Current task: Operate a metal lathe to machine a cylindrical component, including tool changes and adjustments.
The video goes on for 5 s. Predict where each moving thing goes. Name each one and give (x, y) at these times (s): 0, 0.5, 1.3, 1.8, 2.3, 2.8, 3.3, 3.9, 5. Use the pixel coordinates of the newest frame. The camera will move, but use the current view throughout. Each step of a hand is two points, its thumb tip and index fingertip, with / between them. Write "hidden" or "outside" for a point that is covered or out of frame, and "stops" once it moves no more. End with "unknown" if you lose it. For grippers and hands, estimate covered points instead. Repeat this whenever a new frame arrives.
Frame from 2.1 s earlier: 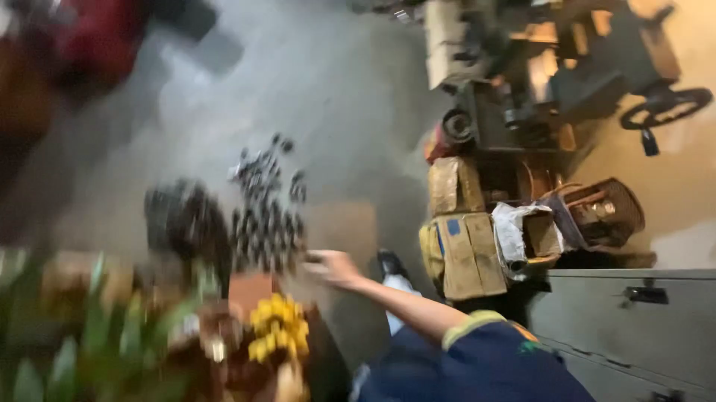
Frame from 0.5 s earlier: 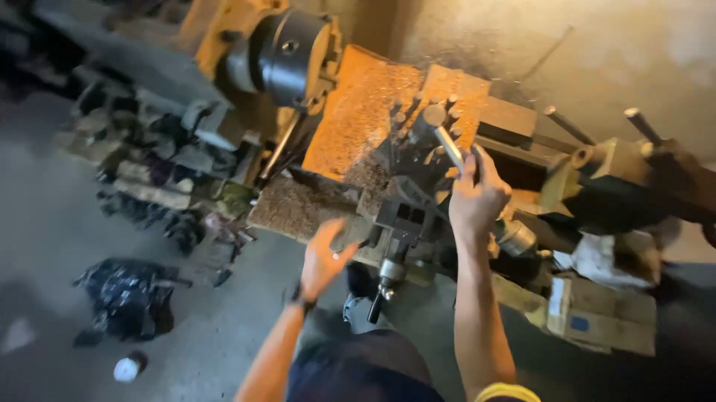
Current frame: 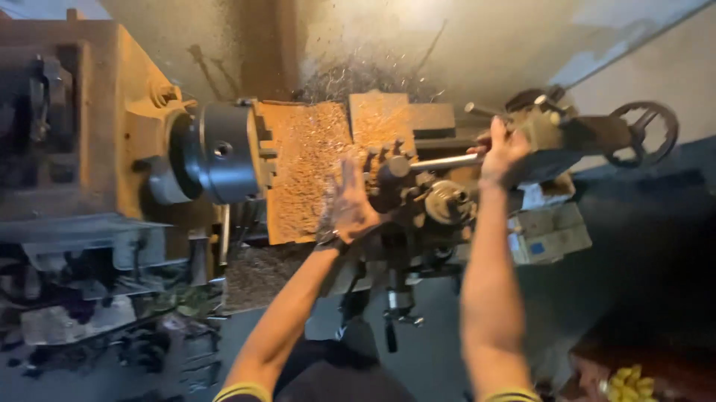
silver tool post locking lever: (447, 163) (448, 185) (455, 161) (436, 196) (441, 201) (446, 207) stops
steel cutting tool bar: hidden hidden hidden hidden hidden (70, 91) (70, 91) (65, 88) (315, 259)
small dark curved metal piece: hidden hidden hidden (508, 218) (506, 210) (394, 254) (288, 296) hidden hidden
left hand: (400, 211)/(350, 157) (394, 220)/(374, 159) (372, 216)/(371, 150) (347, 218)/(354, 195) (334, 182)/(319, 157) (57, 121)/(41, 119) outside (79, 94)/(73, 103) (312, 256)/(320, 255)
right hand: (511, 125)/(504, 131) (508, 175)/(499, 175) (507, 128)/(497, 134) (499, 220)/(489, 239) (496, 240)/(492, 255) (380, 286)/(385, 276) (279, 298)/(282, 284) (242, 294)/(245, 283) (306, 301)/(325, 260)

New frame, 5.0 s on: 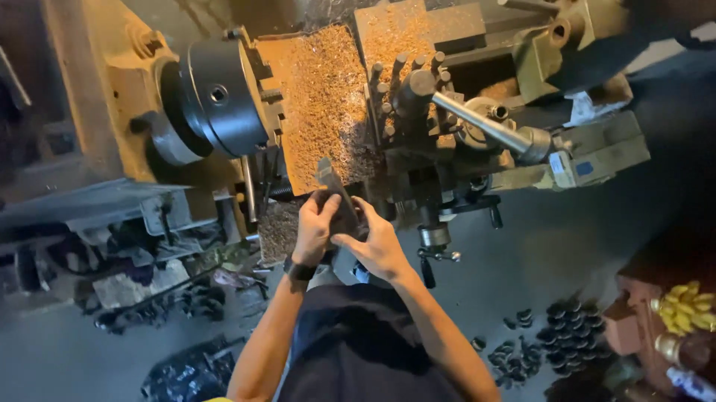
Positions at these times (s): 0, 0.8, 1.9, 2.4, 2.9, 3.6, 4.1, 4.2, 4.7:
steel cutting tool bar: (338, 198) (369, 108) (379, 102) stops
small dark curved metal piece: hidden hidden hidden hidden hidden hidden (299, 208) (304, 203) (319, 205)
left hand: (335, 196)/(343, 195) (360, 97)/(362, 90) (372, 85)/(386, 89) (375, 86)/(381, 93) (377, 89)/(382, 98) (354, 109)/(363, 117) (280, 209)/(271, 206) (277, 200)/(267, 198) (270, 184)/(265, 184)
right hand: (335, 241)/(348, 199) (386, 200)/(390, 206) (387, 99)/(392, 78) (387, 96)/(397, 78) (384, 86)/(396, 61) (361, 79)/(365, 60) (298, 215)/(297, 203) (302, 213)/(301, 201) (316, 213)/(317, 202)

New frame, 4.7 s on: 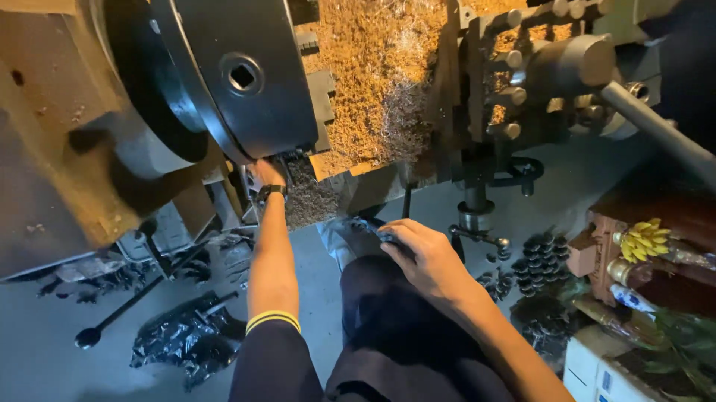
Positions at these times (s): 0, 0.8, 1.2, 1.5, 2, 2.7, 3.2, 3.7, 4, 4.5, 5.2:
silver tool post locking lever: (660, 132) (660, 132) (660, 132) (660, 132) (660, 132) (660, 132) (660, 132) (660, 132) (660, 132) (660, 132) (607, 121)
steel cutting tool bar: (459, 61) (459, 61) (459, 61) (453, 86) (440, 74) (449, 85) (442, 85) (445, 83) (448, 80) (450, 86) (475, 91)
T-handle socket wrench: hidden (311, 306) (643, 131) (597, 91) (612, 84) (616, 78) (613, 69) (625, 27) (608, 21) (595, 43) (659, 17)
small dark curved metal piece: (387, 236) (435, 206) (478, 179) (440, 131) hidden hidden hidden hidden hidden hidden hidden
left hand: (266, 153)/(258, 151) (297, 294)/(296, 280) (462, 190)/(477, 159) (435, 129)/(450, 120) (419, 70)/(425, 56) (441, 55)/(445, 64) (435, 56)/(433, 68) (438, 55)/(441, 67) (441, 54)/(442, 69) (444, 66)/(453, 65) (620, 40)/(608, 25)
right hand: (384, 246)/(383, 232) (348, 315)/(332, 292) (608, 177)/(629, 171) (605, 110)/(620, 98) (617, 118)/(606, 87) (653, 108)/(643, 59) (616, 95)/(673, 42) (673, 17)/(626, 10) (655, 37)/outside (610, 51)/(653, 69) (626, 144)/(661, 132)

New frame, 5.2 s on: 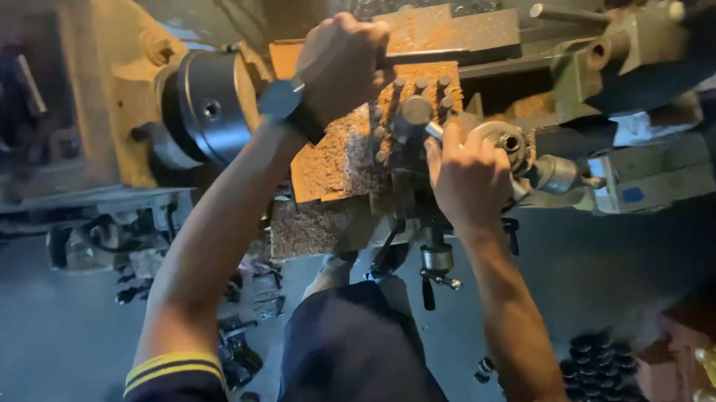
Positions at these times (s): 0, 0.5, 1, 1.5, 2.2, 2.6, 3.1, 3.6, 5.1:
silver tool post locking lever: (445, 137) (453, 132) (450, 135) (488, 96) (500, 81) (500, 81) (500, 81) (500, 81) hidden
T-handle socket wrench: (394, 59) (245, 222) hidden hidden hidden hidden hidden hidden hidden
small dark curved metal piece: hidden hidden hidden hidden (429, 223) (411, 220) (389, 217) (366, 214) (362, 238)
left hand: (378, 72)/(360, 63) (265, 224)/(262, 224) (281, 186)/(280, 190) (326, 186)/(328, 172) (368, 98)/(365, 85) (422, 178)/(412, 152) (433, 200)/(430, 178) (363, 215)/(370, 210) (354, 244)/(354, 238)
right hand: (426, 143)/(451, 136) (447, 132)/(471, 138) (445, 132)/(457, 138) (622, 84)/(687, 76) (426, 220)/(425, 211) (435, 125)/(446, 108) (461, 114)/(460, 104) (521, 101)/(512, 83) unknown

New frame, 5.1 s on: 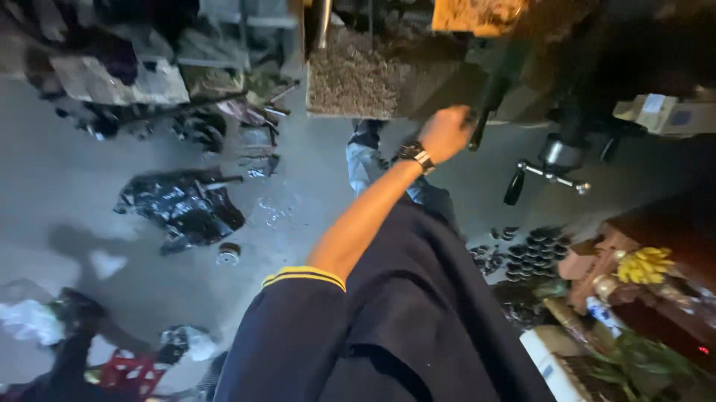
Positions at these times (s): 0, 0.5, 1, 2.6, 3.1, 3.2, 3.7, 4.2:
small dark curved metal piece: (470, 118) (390, 201) (301, 268) outside outside outside hidden hidden
left hand: (457, 123)/(456, 116) (391, 202)/(388, 196) (302, 266)/(302, 257) outside outside outside outside outside

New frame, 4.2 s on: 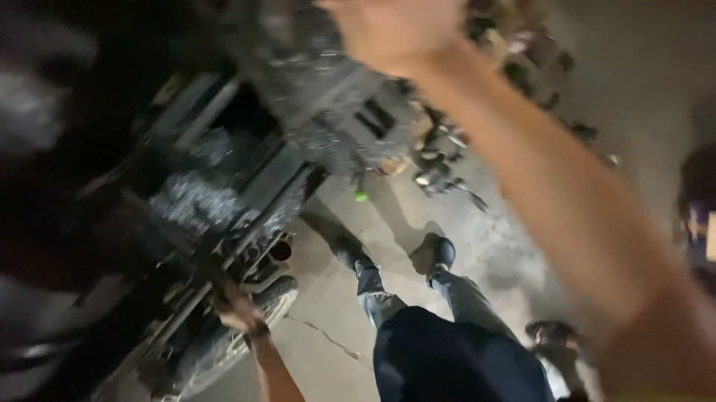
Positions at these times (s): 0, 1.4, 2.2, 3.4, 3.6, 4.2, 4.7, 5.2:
left hand: (230, 294)/(232, 294) outside outside outside outside outside outside outside
right hand: (342, 1)/outside outside outside outside outside outside outside outside

